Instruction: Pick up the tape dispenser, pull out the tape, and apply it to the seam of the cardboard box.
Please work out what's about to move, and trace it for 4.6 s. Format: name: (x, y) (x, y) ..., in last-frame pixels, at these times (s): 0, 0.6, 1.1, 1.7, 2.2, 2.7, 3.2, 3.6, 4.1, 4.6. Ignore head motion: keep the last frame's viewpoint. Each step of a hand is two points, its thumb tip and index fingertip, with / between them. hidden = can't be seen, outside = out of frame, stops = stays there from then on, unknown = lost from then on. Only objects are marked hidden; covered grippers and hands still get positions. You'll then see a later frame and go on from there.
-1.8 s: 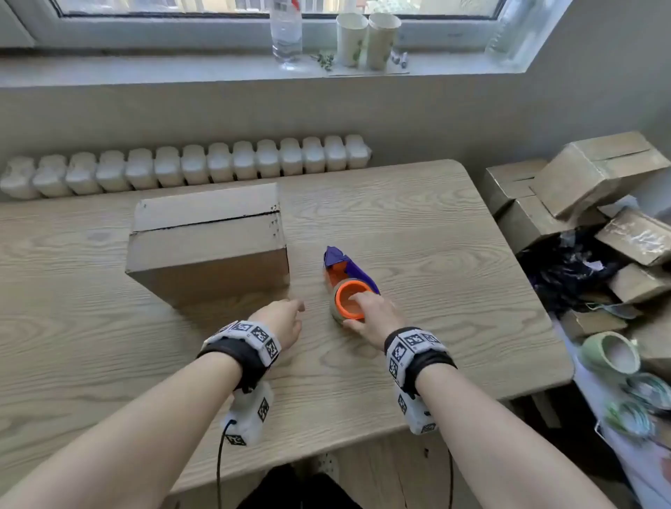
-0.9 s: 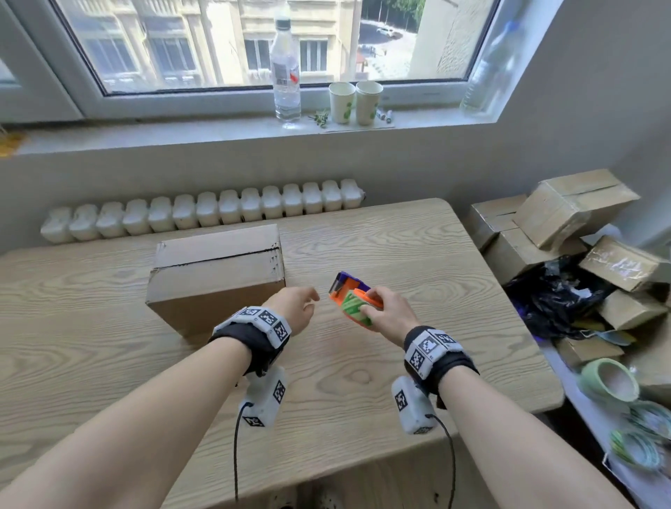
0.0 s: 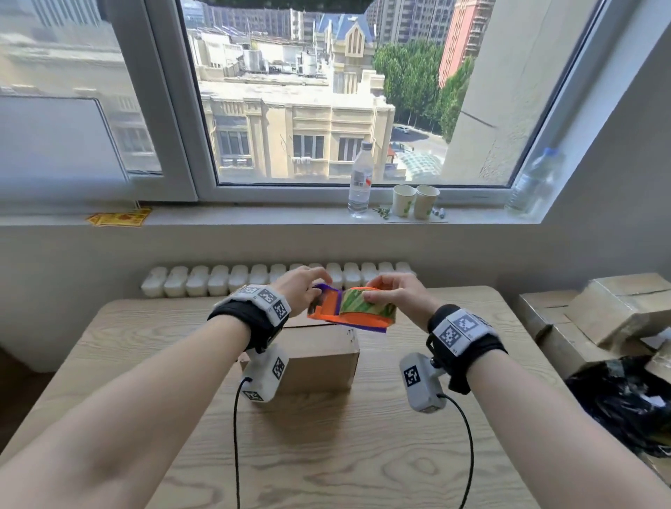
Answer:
orange and purple tape dispenser: (351, 307) (327, 296) (335, 297) (345, 301) (379, 302) (397, 314) (387, 333) (379, 335) (375, 338) (372, 344)
left hand: (317, 288)/(329, 283) (294, 292)/(294, 292) (284, 294)/(294, 286) (277, 290)/(278, 292) (269, 293)/(268, 295) (258, 306)/(257, 308) (244, 319)/(240, 326) (240, 324)/(236, 329) (239, 328)/(238, 318) (244, 330)/(244, 322)
right hand: (363, 296)/(366, 294) (335, 289)/(338, 287) (331, 286)/(337, 287) (339, 281)/(353, 287) (365, 282)/(384, 288) (382, 290)/(393, 298) (364, 313)/(382, 321) (356, 317)/(376, 320) (352, 320)/(376, 322) (350, 321)/(371, 328)

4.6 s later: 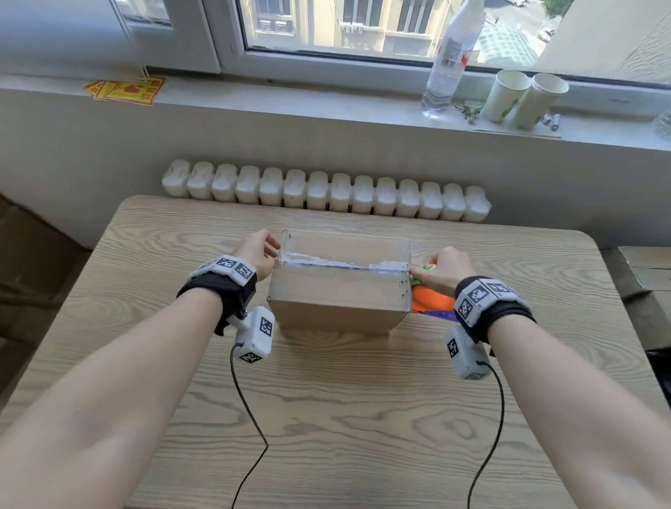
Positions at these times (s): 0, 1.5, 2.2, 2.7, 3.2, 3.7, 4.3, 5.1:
orange and purple tape dispenser: (431, 300) (422, 307) (433, 316) (467, 325) (484, 324) (464, 306) (476, 311) (459, 299)
brown cardboard box: (341, 281) (327, 277) (314, 273) (313, 269) (315, 266) stops
left hand: (275, 259)/(276, 251) (403, 310)/(401, 267) (398, 312)/(402, 268) (395, 312)/(403, 268) (396, 314)/(402, 269) (390, 311)/(402, 271) stops
right hand: (407, 266)/(433, 280) (407, 271)/(425, 285) (419, 284)/(432, 296) (453, 286)/(466, 305) (466, 289)/(494, 307) (468, 274)/(499, 289) (484, 279)/(514, 297) (468, 276)/(499, 293)

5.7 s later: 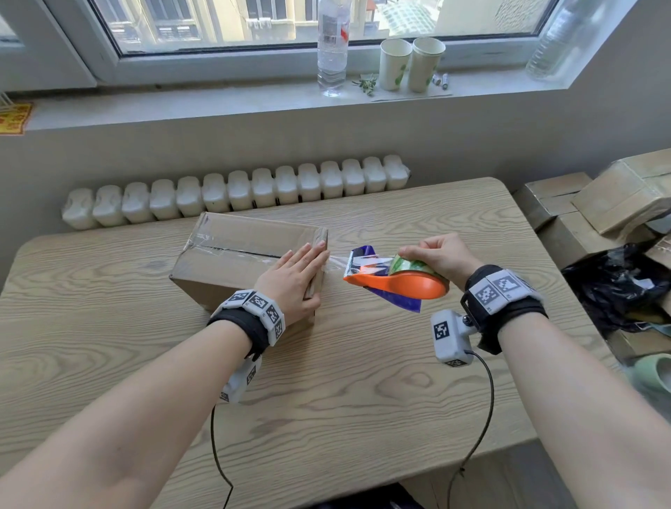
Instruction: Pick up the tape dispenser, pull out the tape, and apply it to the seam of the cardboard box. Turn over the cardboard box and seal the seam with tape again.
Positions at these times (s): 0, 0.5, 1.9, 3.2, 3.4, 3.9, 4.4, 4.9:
orange and purple tape dispenser: (396, 278) (381, 271) (389, 281) (386, 275) (386, 279) (389, 283) (362, 263) (358, 248)
brown cardboard box: (248, 262) (249, 262) (250, 264) (254, 263) (254, 263) (280, 254) (286, 253) (286, 253)
left hand: (321, 293)/(329, 248) (320, 293)/(331, 248) (321, 293)/(333, 250) (307, 303)/(296, 257) (306, 301)/(300, 260) (253, 298)/(294, 263) (301, 244)/(323, 224) (307, 228)/(305, 227)
right hand: (397, 249)/(425, 258) (389, 245)/(417, 254) (393, 257)/(422, 264) (391, 248)/(415, 261) (390, 252)/(416, 265) (394, 254)/(413, 262) (357, 231)/(389, 240) (338, 226)/(370, 226)

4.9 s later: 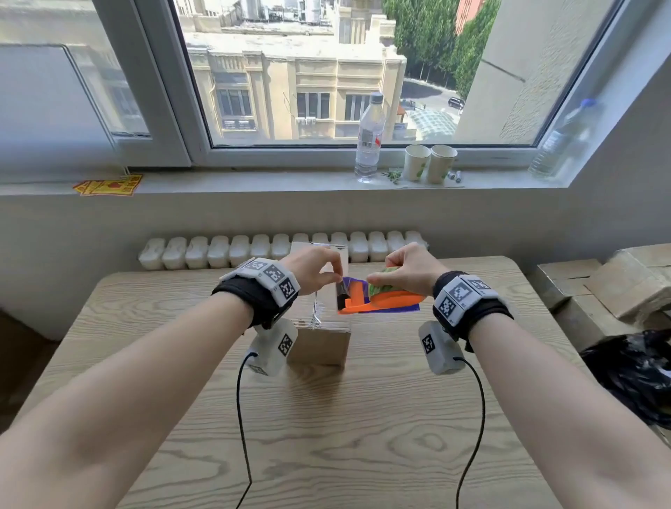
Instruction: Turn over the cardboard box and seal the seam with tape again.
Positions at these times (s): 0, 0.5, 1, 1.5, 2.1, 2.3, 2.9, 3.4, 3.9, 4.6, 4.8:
orange and purple tape dispenser: (380, 296) (378, 295) (416, 307) (393, 341) (382, 344) (381, 344) (383, 344) (399, 346) (432, 351) (423, 336) (422, 338)
left hand: (340, 277)/(338, 277) (317, 280)/(315, 269) (308, 284)/(305, 284) (273, 324)/(273, 323) (288, 314)/(271, 325) (291, 314)/(275, 326) (332, 337)/(340, 307) (349, 350)/(355, 317) (348, 347)/(358, 315) stops
right hand: (365, 277)/(390, 279) (382, 269)/(391, 279) (397, 282)/(419, 297) (365, 317)/(396, 322) (357, 323)/(391, 321) (356, 324)/(391, 321) (358, 320)/(392, 321) (384, 322)/(399, 332) (412, 321)/(435, 335) (407, 308)/(442, 316) (410, 309)/(445, 318)

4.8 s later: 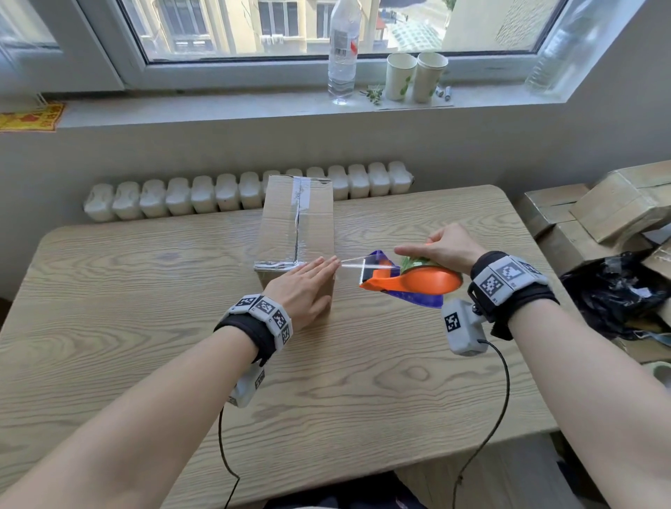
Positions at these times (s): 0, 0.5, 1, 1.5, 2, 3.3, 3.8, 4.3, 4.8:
orange and purple tape dispenser: (409, 278) (402, 276) (395, 273) (405, 254) (369, 293) (359, 317) stops
left hand: (330, 294)/(339, 255) (336, 295)/(342, 254) (341, 305)/(345, 255) (341, 306)/(338, 252) (286, 290)/(265, 255) (269, 277)/(254, 253) (279, 266)/(273, 251) (259, 270)/(271, 256) (270, 270)/(273, 256)
right hand: (395, 249)/(433, 256) (400, 252)/(430, 257) (396, 257)/(429, 262) (405, 233)/(434, 247) (373, 291)/(384, 301) (350, 297)/(342, 255) (328, 270)/(331, 254) (346, 266)/(329, 257) (332, 269)/(332, 262)

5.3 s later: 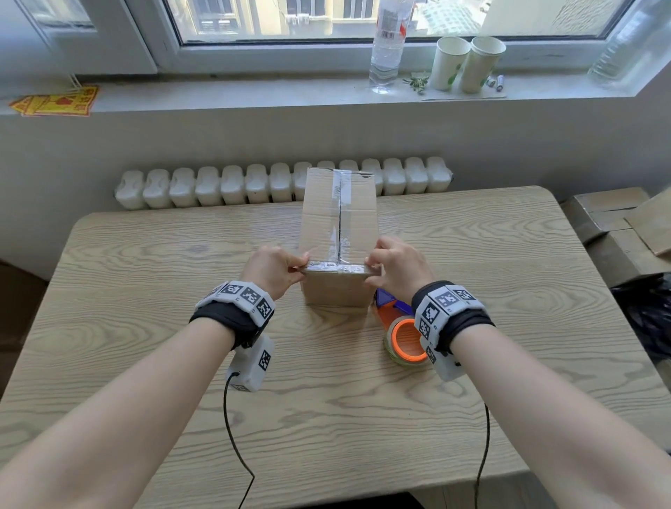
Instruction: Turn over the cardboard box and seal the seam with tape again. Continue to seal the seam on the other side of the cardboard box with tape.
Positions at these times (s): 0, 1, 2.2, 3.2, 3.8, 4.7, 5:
brown cardboard box: (340, 236) (340, 236) (333, 257) (303, 250) (314, 235) (348, 235) (348, 235)
left hand: (307, 273)/(307, 257) (312, 271)/(309, 259) (318, 308)/(309, 252) (288, 272)/(290, 242) (347, 290)/(314, 249) (325, 281)/(349, 248) (323, 281)/(349, 251)
right hand: (362, 281)/(370, 268) (366, 276)/(344, 262) (334, 262)/(326, 236) (364, 266)/(341, 241) (365, 272)/(367, 233) (393, 348)/(410, 341) (404, 358)/(410, 352)

